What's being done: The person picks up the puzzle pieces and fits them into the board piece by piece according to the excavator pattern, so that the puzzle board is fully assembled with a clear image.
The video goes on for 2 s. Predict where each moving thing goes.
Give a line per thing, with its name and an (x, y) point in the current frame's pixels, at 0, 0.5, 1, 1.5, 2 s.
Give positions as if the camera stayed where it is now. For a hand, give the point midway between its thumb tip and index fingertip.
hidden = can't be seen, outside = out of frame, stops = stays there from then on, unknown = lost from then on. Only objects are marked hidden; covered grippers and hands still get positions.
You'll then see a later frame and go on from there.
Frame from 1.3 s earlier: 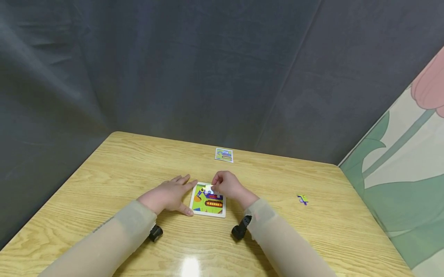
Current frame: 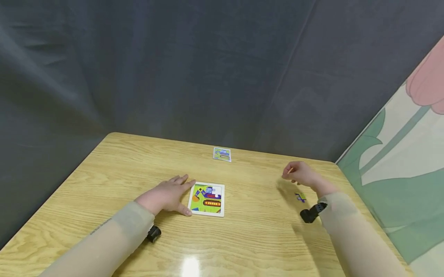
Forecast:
green and blue corner puzzle piece: (300, 197) (300, 197) (300, 197) (296, 195) (255, 182)
right hand: (287, 176) (306, 194) (305, 197) (301, 192) (262, 178)

